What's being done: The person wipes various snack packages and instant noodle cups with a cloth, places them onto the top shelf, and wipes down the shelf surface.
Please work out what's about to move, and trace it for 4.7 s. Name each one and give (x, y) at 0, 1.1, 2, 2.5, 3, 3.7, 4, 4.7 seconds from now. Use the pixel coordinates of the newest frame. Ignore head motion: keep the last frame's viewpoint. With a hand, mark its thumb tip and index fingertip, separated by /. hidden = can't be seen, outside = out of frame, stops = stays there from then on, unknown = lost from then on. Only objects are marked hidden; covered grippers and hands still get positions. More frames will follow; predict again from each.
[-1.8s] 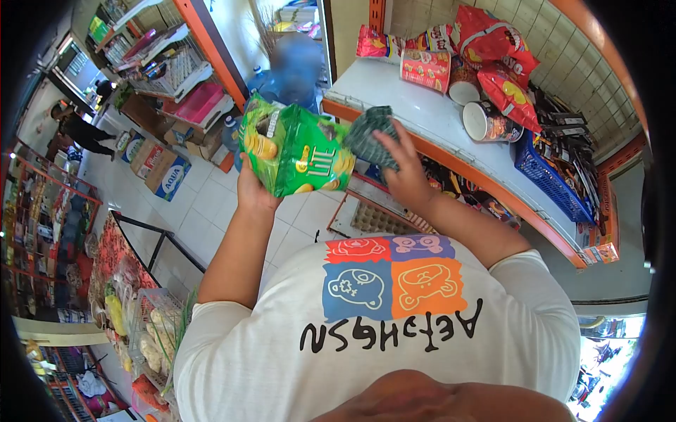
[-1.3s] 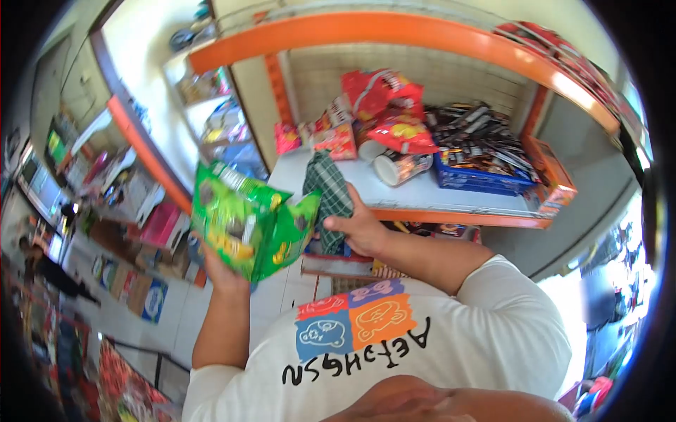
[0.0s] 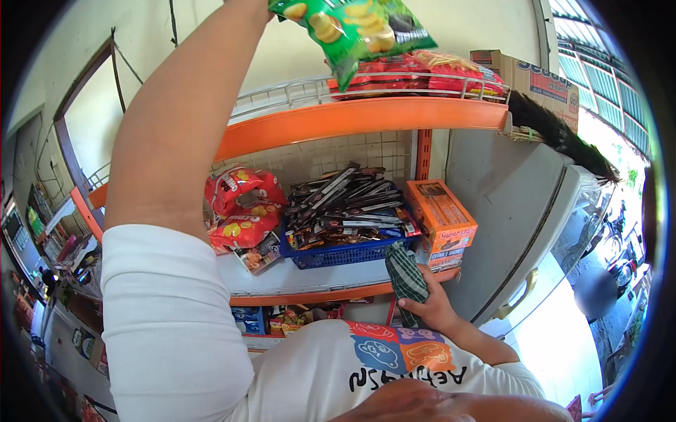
strip of green Lite chip bags: (357, 30) (411, 39) (429, 33) (438, 30) (438, 30) (438, 30) (438, 30) hidden
green checkered cloth: (406, 281) (431, 275) (414, 273) (344, 265) (238, 218) (277, 215) (262, 266) (224, 326)
strip of red Big Ohayo snack bags: (243, 208) (243, 208) (243, 208) (243, 208) (234, 207) (254, 184) (228, 230) (184, 329)
left hand: outside (434, 50)/(431, 19) (377, 133)/(376, 83) (253, 288)/(252, 284) (224, 337)/(225, 332) (204, 351)/(204, 345) (192, 327)/(190, 310) (153, 338)/(173, 322)
right hand: (398, 305)/(408, 266) (429, 293)/(434, 264) (413, 292)/(414, 265) (345, 283)/(346, 255) (241, 252)/(241, 220) (277, 191)/(278, 187) (258, 231)/(243, 231) (219, 325)/(217, 315)

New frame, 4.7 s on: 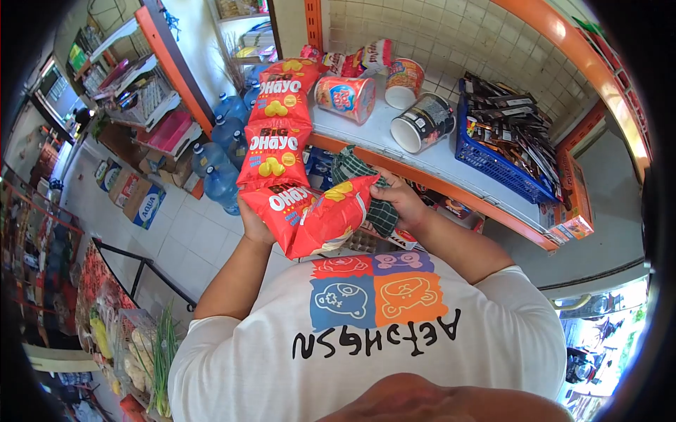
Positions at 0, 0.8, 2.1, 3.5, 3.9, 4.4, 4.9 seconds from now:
green checkered cloth: (368, 190) (300, 212) (246, 201) (261, 182) (272, 175) (285, 165) (269, 170)
strip of red Big Ohayo snack bags: (283, 174) (236, 193) (222, 217) (259, 223) (242, 213) (235, 206) (236, 194)
left hand: (238, 180)/(276, 161) (210, 243)/(231, 229) (248, 236)/(197, 215) (267, 225)/(257, 190) (247, 212)/(242, 182) (216, 203)/(223, 185) (233, 218)/(238, 194)
right hand: (368, 187)/(356, 170) (286, 189)/(279, 181) (239, 192)/(242, 188) (282, 209)/(251, 193) (285, 199)/(261, 175) (290, 180)/(284, 152) (248, 177)/(254, 152)

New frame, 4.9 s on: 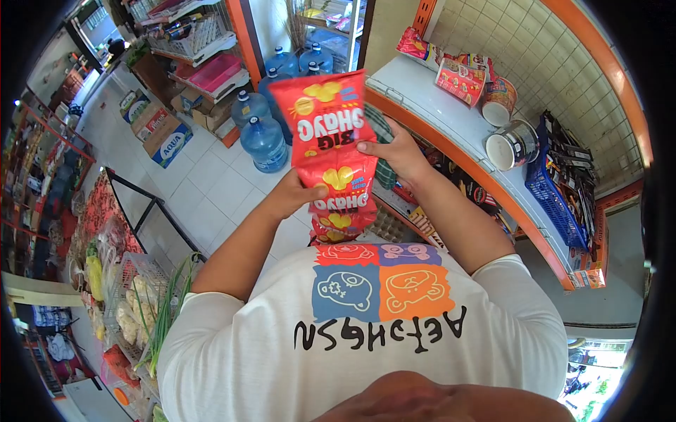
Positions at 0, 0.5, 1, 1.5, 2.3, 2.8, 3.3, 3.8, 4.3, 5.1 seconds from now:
green checkered cloth: (380, 142) (325, 194) (352, 163) (376, 182) (370, 158) (376, 170) (380, 177) (365, 186) (321, 179) (336, 184)
strip of red Big Ohayo snack bags: (332, 156) (313, 162) (314, 170) (330, 176) (310, 167) (315, 172) (314, 177) (305, 171) (311, 167) (320, 158)
left hand: (327, 183)/(330, 157) (280, 153)/(316, 152) (266, 150)/(300, 139) (263, 145)/(305, 138) (277, 154)/(310, 150) (272, 151)/(307, 149) (271, 150)/(302, 152) (269, 162)/(297, 151) (335, 202)/(333, 182) (315, 179)/(316, 156)
right hand: (360, 142)/(363, 116) (353, 210)/(322, 222) (369, 187)/(351, 159) (359, 157)/(362, 146) (376, 190)/(348, 177) (380, 187)/(369, 153) (393, 196)/(364, 161) (382, 195)/(353, 168) (350, 198)/(315, 192) (355, 204)/(333, 187)

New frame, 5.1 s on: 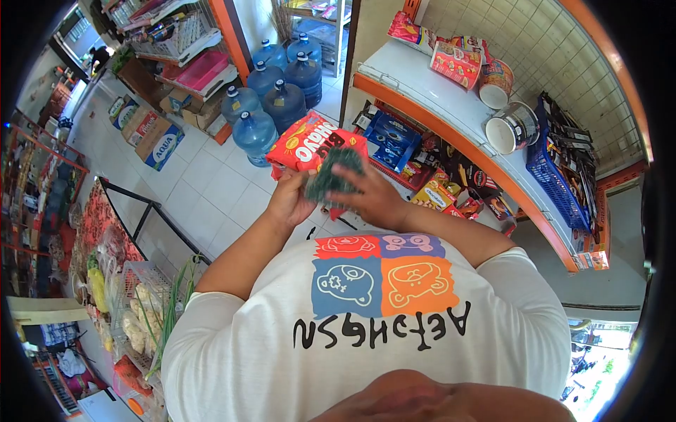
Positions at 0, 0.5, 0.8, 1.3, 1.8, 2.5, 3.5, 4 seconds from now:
green checkered cloth: (334, 176) (387, 192) (387, 170) (325, 187) (363, 149) (462, 104) stops
strip of red Big Ohayo snack bags: (316, 151) (334, 172) (344, 170) (330, 158) (305, 145) (323, 136) (285, 149) (281, 147)
left hand: (312, 173)/(312, 149) (311, 162)/(319, 146) (320, 178)/(350, 168) (311, 153)/(337, 156) (280, 139)/(310, 136) (334, 206)/(346, 162) (224, 160)/(266, 133) (257, 176)/(254, 146)
right hand: (355, 195)/(332, 180) (365, 173)/(362, 155) (367, 144)/(368, 136) (361, 206)/(328, 210) (392, 178)/(365, 159) (387, 90)/(358, 104) (330, 142)/(331, 132) (345, 132)/(355, 120)

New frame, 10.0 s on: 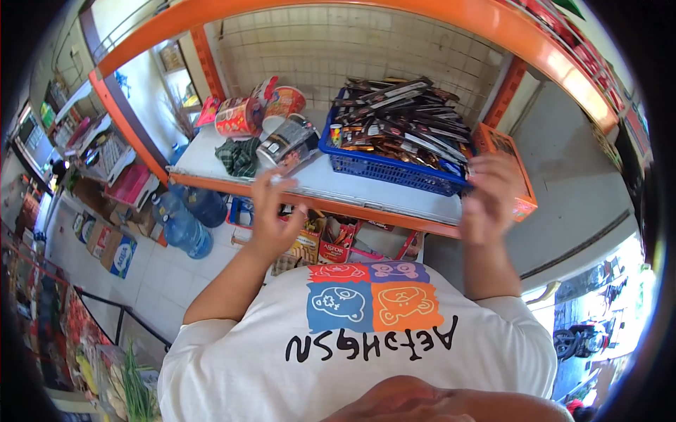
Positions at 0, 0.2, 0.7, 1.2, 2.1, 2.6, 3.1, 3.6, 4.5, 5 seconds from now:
green checkered cloth: (239, 156) (239, 156) (239, 156) (239, 156) (225, 153) (150, 191) (197, 219) (282, 218) (273, 214) (255, 256)
strip of pink Happy Tos snack bags: (235, 102) (235, 102) (235, 102) (230, 100) (155, 206) (165, 207) (216, 227) (250, 216) (260, 236) (240, 231)
left hand: (302, 207)/(295, 184) (290, 250)/(292, 234) (210, 257)/(209, 245) (166, 259)/(165, 249) (147, 208)/(147, 201) (163, 211)/(158, 190) (217, 236)/(207, 208) (241, 223)/(231, 204) (230, 235)/(258, 222) (220, 256)/(249, 236)
right hand: (463, 202)/(472, 176) (343, 223)/(335, 209) (200, 143)/(198, 127) (255, 85)/(265, 74) (223, 166)/(230, 146) (163, 211)/(137, 204) (221, 232)/(187, 234) (305, 244)/(276, 253) (284, 230)/(261, 209) (283, 276)/(251, 274)

